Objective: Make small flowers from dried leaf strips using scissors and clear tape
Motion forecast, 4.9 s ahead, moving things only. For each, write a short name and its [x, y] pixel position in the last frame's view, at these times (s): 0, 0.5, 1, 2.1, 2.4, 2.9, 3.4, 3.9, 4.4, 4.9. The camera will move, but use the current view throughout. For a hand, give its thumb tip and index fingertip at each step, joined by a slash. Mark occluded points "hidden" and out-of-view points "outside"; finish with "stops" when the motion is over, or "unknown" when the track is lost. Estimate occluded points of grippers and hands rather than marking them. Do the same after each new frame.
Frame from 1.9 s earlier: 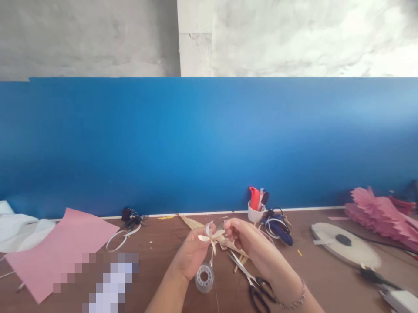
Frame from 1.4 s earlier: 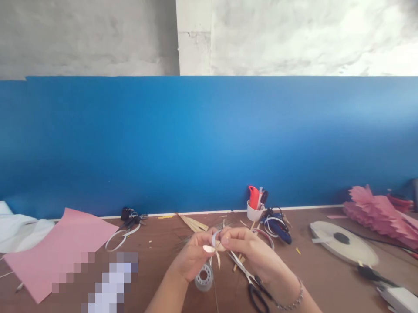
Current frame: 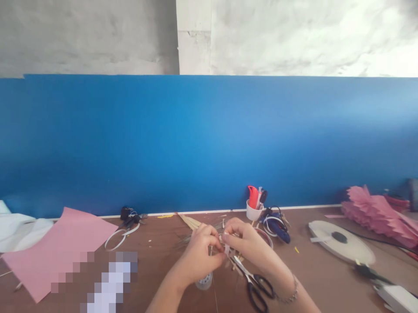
small dried-leaf flower: [223, 246] [217, 227] [214, 223] [215, 225] [217, 224] [214, 223] [213, 221] [212, 221] [226, 239] [238, 269]
left hand: [223, 256]/[226, 260] [213, 229]/[215, 237] [212, 226]/[216, 232] [216, 229]/[216, 227] [220, 232]/[220, 228] [217, 226]/[217, 228] [216, 225]/[220, 230] [212, 222]/[218, 229] [221, 233]/[229, 237] [239, 267]/[249, 284]
right hand: [223, 234]/[226, 246] [222, 235]/[217, 240] [221, 238]/[214, 231] [219, 229]/[217, 233] [222, 230]/[219, 231] [223, 230]/[220, 233] [220, 228]/[221, 232] [224, 227]/[226, 214] [235, 236]/[224, 233] [237, 256]/[237, 271]

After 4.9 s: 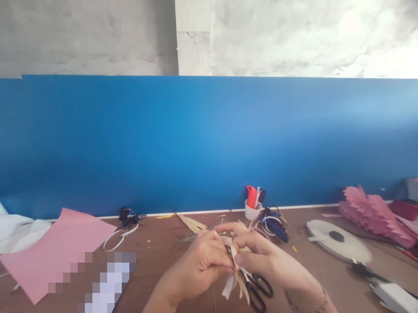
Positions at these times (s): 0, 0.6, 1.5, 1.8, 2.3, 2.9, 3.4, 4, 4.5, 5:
small dried-leaf flower: [235, 268] [218, 235] [219, 239] [220, 241] [210, 239] [217, 242] [217, 241] [209, 222] stops
left hand: [236, 266]/[246, 283] [216, 236]/[224, 247] [216, 236]/[215, 241] [220, 241]/[217, 246] [213, 235]/[205, 245] [219, 240]/[213, 248] [218, 244]/[213, 251] [207, 223]/[205, 233] [210, 224]/[210, 232] [212, 225]/[215, 229]
right hand: [234, 255]/[235, 270] [234, 218]/[231, 232] [228, 241]/[227, 240] [223, 238]/[228, 250] [217, 239]/[218, 253] [224, 236]/[226, 245] [225, 225]/[224, 234] [222, 225]/[219, 234] [218, 228]/[219, 239] [219, 227]/[218, 223]

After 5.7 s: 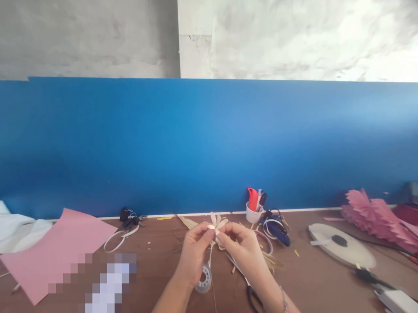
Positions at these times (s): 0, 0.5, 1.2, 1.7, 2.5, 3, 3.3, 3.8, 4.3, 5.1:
small dried-leaf flower: [216, 226] [218, 226] [218, 227] [216, 227] [212, 222] [212, 227] [213, 231] [214, 231] [213, 225] [209, 221]
left hand: [215, 229]/[216, 230] [211, 232]/[217, 233] [212, 232]/[216, 235] [214, 228]/[216, 232] [214, 228]/[212, 233] [220, 233]/[218, 234] [222, 240]/[216, 238] [220, 237]/[212, 242] [219, 233]/[217, 241] [210, 221]/[213, 226]
right hand: [217, 232]/[218, 239] [221, 231]/[220, 239] [221, 234]/[218, 239] [221, 230]/[222, 237] [224, 228]/[221, 221] [222, 234]/[220, 240] [223, 240]/[219, 236] [219, 239]/[219, 247] [220, 228]/[222, 237] [225, 221]/[224, 228]

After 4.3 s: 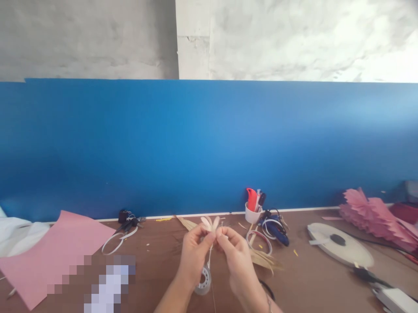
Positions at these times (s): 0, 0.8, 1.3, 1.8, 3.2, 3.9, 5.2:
left hand: [217, 234]/[216, 242] [209, 221]/[212, 227] [210, 223]/[214, 226] [208, 225]/[212, 227] [208, 227]/[210, 224] [206, 230]/[212, 231] [204, 231]/[210, 233]
right hand: [218, 228]/[221, 238] [224, 221]/[223, 229] [228, 231]/[222, 224] [233, 235]/[223, 230] [234, 239]/[224, 230] unknown

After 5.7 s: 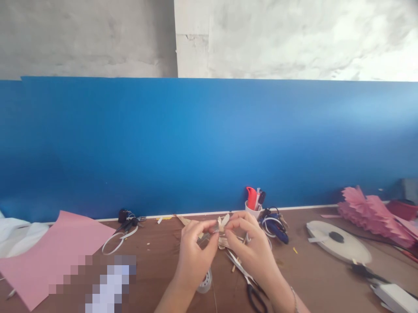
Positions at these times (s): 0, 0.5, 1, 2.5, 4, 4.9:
left hand: [213, 233]/[217, 227] [215, 233]/[222, 235] [211, 234]/[218, 238] [216, 229]/[221, 232] [219, 231]/[224, 231] [217, 231]/[219, 236]
right hand: [229, 230]/[227, 236] [228, 231]/[223, 236] [229, 230]/[223, 235] [222, 231]/[217, 234] [223, 227]/[216, 230] [224, 229]/[218, 233]

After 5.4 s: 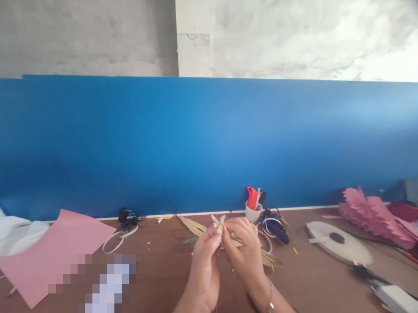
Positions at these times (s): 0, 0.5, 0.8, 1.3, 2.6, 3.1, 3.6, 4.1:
small dried-leaf flower: [219, 226] [220, 227] [218, 225] [221, 223] [220, 227] [207, 264] [200, 250] [211, 261]
left hand: [221, 236]/[224, 235] [208, 222]/[212, 235] [224, 231]/[225, 239] [216, 227]/[215, 237] [221, 228]/[219, 231] [207, 263]/[203, 261] [199, 251]/[198, 251] [209, 262]/[210, 263]
right hand: [224, 227]/[219, 234] [228, 227]/[219, 228] [225, 229]/[216, 226] [225, 226]/[221, 224] [220, 230]/[220, 219] [225, 264]/[218, 259] [229, 261]/[224, 260] [219, 267]/[220, 274]

